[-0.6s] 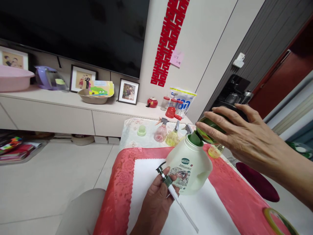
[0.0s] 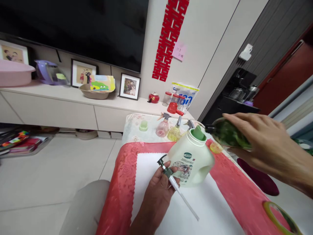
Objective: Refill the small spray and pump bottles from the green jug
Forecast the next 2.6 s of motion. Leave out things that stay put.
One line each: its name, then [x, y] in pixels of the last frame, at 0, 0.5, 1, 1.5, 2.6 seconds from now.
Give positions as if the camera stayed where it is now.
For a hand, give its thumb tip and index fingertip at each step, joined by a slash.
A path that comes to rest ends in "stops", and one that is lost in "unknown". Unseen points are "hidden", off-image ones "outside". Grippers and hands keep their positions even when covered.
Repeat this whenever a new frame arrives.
dark green pump bottle: [230, 134] [220, 214] [201, 211] [194, 203] [193, 210]
dark pump head with white tube: [166, 170] [158, 165] [170, 170] [174, 173] [171, 173]
left hand: [168, 173]/[168, 164] [163, 170]/[159, 160] [175, 176]/[172, 164] [177, 180]/[179, 167] [175, 180]/[176, 171]
right hand: [229, 141]/[224, 117] [218, 229]/[216, 190] [198, 221]/[202, 186] [191, 216]/[199, 182] [217, 214]/[191, 195]

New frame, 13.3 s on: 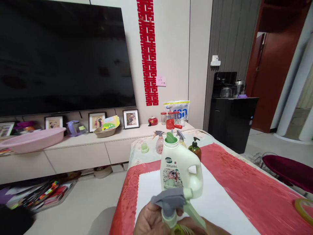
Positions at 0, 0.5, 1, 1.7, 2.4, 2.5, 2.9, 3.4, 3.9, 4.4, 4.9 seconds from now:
ribbed yellow-green spray bottle: hidden hidden hidden [205, 143] [193, 137] [192, 136] [191, 135] [189, 134] [188, 133] [187, 132] [185, 130]
grey and pale green spray head with tube: hidden [131, 165] [146, 171] [148, 172] stops

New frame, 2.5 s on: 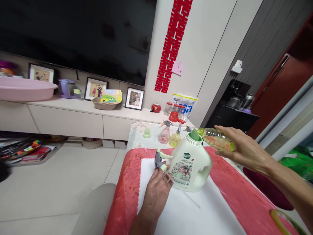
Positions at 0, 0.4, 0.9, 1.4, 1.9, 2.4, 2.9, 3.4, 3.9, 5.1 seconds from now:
ribbed yellow-green spray bottle: [218, 140] [216, 138] [215, 136] [214, 135] [214, 134] [213, 131] [212, 128] [212, 131] [235, 189] [190, 197]
right hand: [216, 147]/[214, 127] [217, 145]/[213, 126] [219, 143]/[212, 125] [221, 141]/[211, 124] [225, 138]/[210, 123] [227, 134]/[208, 121] [223, 127]/[205, 120] [224, 133]/[209, 121] [232, 200]/[230, 167] [189, 209]/[194, 179]

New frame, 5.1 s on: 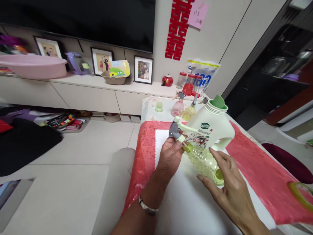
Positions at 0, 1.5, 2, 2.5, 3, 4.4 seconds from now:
ribbed yellow-green spray bottle: [205, 163] [199, 163] [200, 165] [199, 159] [198, 162] [203, 167]
right hand: [203, 172]/[211, 148] [200, 175]/[211, 150] [220, 171]/[212, 152] [217, 166]/[212, 154] [219, 169]/[203, 160] [208, 182]/[212, 161]

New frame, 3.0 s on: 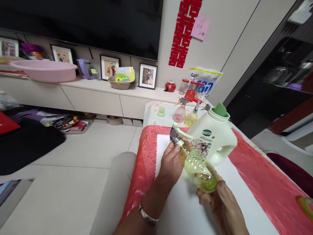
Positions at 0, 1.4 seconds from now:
ribbed yellow-green spray bottle: [200, 170] [205, 176]
right hand: [221, 178]/[205, 168] [210, 191]/[214, 169]

